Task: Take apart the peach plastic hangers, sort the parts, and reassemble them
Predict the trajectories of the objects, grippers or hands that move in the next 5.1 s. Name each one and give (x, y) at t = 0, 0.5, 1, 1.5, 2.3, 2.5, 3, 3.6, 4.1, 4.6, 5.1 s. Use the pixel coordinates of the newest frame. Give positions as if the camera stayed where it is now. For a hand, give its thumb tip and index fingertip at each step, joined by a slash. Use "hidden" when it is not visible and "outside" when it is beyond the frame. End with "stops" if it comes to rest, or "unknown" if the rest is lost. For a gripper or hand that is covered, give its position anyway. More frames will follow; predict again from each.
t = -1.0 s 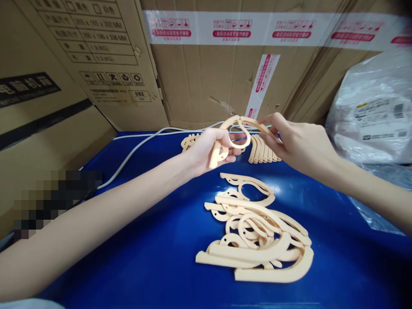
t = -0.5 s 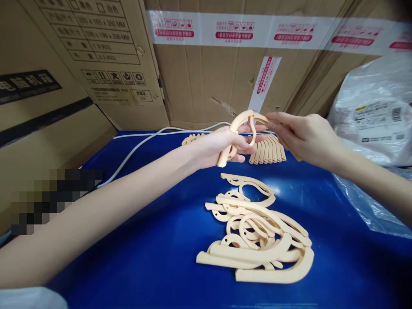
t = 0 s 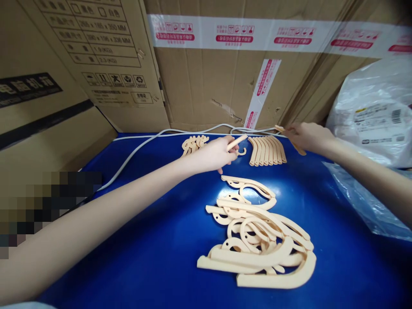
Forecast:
peach folding hanger: (235, 143) (258, 156) (253, 140) (251, 128) (247, 124) (243, 134) (260, 120) (257, 147) (255, 149) hidden hidden
curved peach hanger arm: (291, 140) (282, 150) hidden hidden hidden hidden hidden hidden hidden hidden hidden
left hand: (236, 157)/(239, 152) (251, 164)/(257, 159) (252, 117)/(255, 132) (236, 120)/(233, 137) (241, 134)/(243, 142) (243, 133)/(244, 144) (212, 127)/(209, 138) (210, 159)/(208, 142) (210, 155)/(211, 137) (236, 210)/(234, 192) (234, 207)/(229, 196)
right hand: (282, 133)/(285, 138) (279, 149)/(281, 146) (252, 134)/(253, 150) (255, 129)/(251, 132) (271, 123)/(279, 118) (255, 135)/(256, 134) (260, 123)/(256, 127) (260, 153)/(254, 153) (261, 157)/(253, 157) (259, 158)/(251, 158) (248, 203)/(249, 203)

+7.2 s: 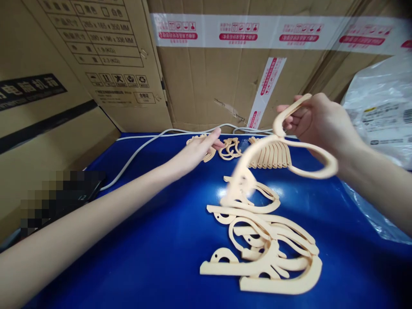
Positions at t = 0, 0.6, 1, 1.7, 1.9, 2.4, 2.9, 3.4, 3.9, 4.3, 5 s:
peach folding hanger: (277, 144) (240, 153) (238, 150) (245, 145) (245, 144) (230, 143) (246, 133) (249, 133) (306, 167) (244, 143) (277, 121)
curved peach hanger arm: hidden hidden (285, 155) (266, 147) (265, 146) hidden hidden hidden hidden hidden hidden
left hand: (217, 130)/(219, 147) (246, 164)/(253, 149) (238, 167)/(244, 156) (254, 151)/(257, 144) (255, 151)/(257, 145) (248, 117)/(238, 134) (236, 127)/(223, 142) (238, 128)/(231, 146) (243, 139)/(235, 140) (236, 152)/(242, 156) (207, 133)/(207, 140)
right hand: (300, 104)/(295, 100) (265, 146)/(260, 141) (264, 142)/(257, 147) (260, 141)/(259, 136) (263, 145)/(259, 136) (258, 129)/(257, 136) (255, 136)/(251, 133) (260, 138)/(258, 142) (284, 121)/(276, 119) (263, 139)/(265, 135) (278, 125)/(278, 124)

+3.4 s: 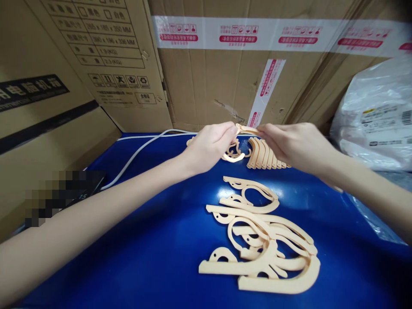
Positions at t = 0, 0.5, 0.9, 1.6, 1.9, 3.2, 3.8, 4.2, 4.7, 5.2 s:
peach folding hanger: (248, 133) (305, 167) (243, 143) (276, 121) (276, 140) hidden hidden hidden hidden hidden
peach folding hanger: (249, 241) (249, 241) (249, 241) (249, 241) (249, 241) (249, 241) (257, 231) (268, 194) (311, 164) (259, 149)
small peach hanger end piece: hidden hidden hidden hidden hidden hidden hidden hidden (216, 148) (201, 141)
left hand: (237, 128)/(230, 146) (242, 139)/(235, 140) (236, 152)/(241, 156) (207, 133)/(206, 140) (204, 136)/(202, 133) (250, 170)/(256, 153) (228, 197)/(227, 175) (233, 147)/(233, 165) (219, 130)/(216, 145) (243, 144)/(251, 168)
right hand: (259, 138)/(257, 143) (282, 121)/(274, 120) (262, 140)/(264, 135) (277, 125)/(277, 124) (273, 148)/(271, 149) (270, 158)/(265, 157) (249, 201)/(251, 203) (255, 158)/(253, 152) (253, 140)/(256, 150) (297, 114)/(304, 112)

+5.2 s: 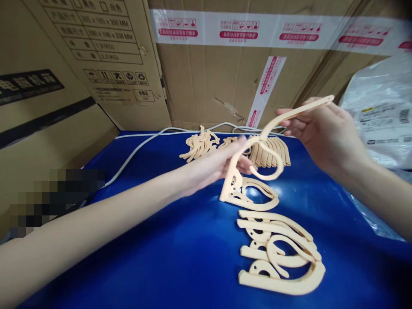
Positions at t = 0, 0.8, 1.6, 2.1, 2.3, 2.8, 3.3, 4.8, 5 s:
peach folding hanger: (261, 148) (241, 167) (226, 156) (248, 154) (268, 146) (314, 161) (246, 138) (279, 152) (278, 152)
curved peach hanger arm: hidden (281, 140) (271, 142) hidden hidden hidden hidden hidden hidden
left hand: (244, 142)/(252, 166) (243, 184)/(249, 173) (250, 131)/(235, 151) (243, 134)/(244, 144) (244, 129)/(243, 139) (240, 132)/(235, 141) (240, 143)/(243, 154) (221, 134)/(208, 124) (215, 135)/(210, 128)
right hand: (298, 112)/(305, 110) (277, 137)/(271, 147) (262, 143)/(263, 138) (253, 129)/(250, 147) (257, 133)/(257, 145) (272, 125)/(267, 139) (276, 134)/(280, 131) (283, 153)/(277, 151) (282, 154)/(273, 154)

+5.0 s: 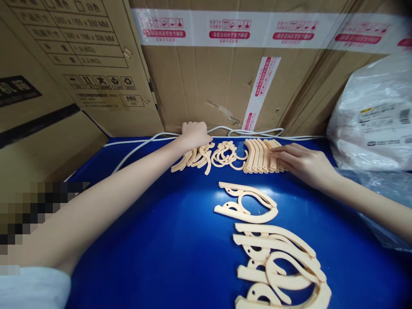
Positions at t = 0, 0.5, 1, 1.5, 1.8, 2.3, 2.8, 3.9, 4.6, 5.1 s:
peach folding hanger: (284, 276) (284, 276) (284, 276) (284, 276) (284, 276) (284, 276) (284, 276) (284, 276) (294, 269) (293, 264)
left hand: (210, 140)/(204, 133) (209, 137)/(207, 137) (207, 138)/(205, 137) (210, 143)/(204, 146) (224, 150)/(220, 138) (257, 177)/(262, 156) (255, 174)/(259, 153) (237, 211)/(238, 188) (257, 252)/(245, 225) (243, 231)/(237, 225)
right hand: (280, 160)/(270, 159) (278, 159)/(270, 157) (279, 163)/(273, 161) (287, 169)/(280, 156) (278, 177)/(274, 149) (265, 176)/(266, 141) (262, 173)/(260, 143) (270, 217)/(260, 196) (264, 239)/(264, 229) (263, 232)/(258, 226)

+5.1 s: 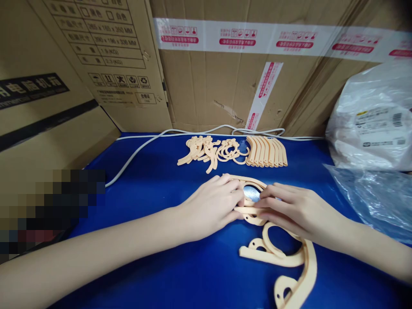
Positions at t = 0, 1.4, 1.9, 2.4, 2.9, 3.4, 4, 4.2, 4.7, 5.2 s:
peach folding hanger: (290, 247) (335, 194) (231, 163) (235, 178) (228, 179) (226, 188) (235, 181) (250, 175) (280, 173) (321, 182)
curved peach hanger arm: hidden hidden hidden hidden (294, 144) (281, 147) hidden hidden hidden hidden
left hand: (245, 215)/(240, 210) (209, 132)/(201, 130) (241, 174)/(239, 164) (252, 182)/(259, 178) (244, 176)/(236, 181) (256, 171)/(233, 178) (259, 165)/(235, 169) (255, 155)/(249, 161) (248, 156)/(243, 175) (236, 140)/(234, 149)
right hand: (263, 214)/(259, 212) (281, 134)/(266, 139) (271, 159)/(272, 151) (269, 169)/(262, 167) (285, 138)/(285, 147) (272, 143)/(277, 140) (255, 156)/(259, 171) (253, 171)/(252, 181) (272, 161)/(267, 163) (281, 137)/(270, 146)

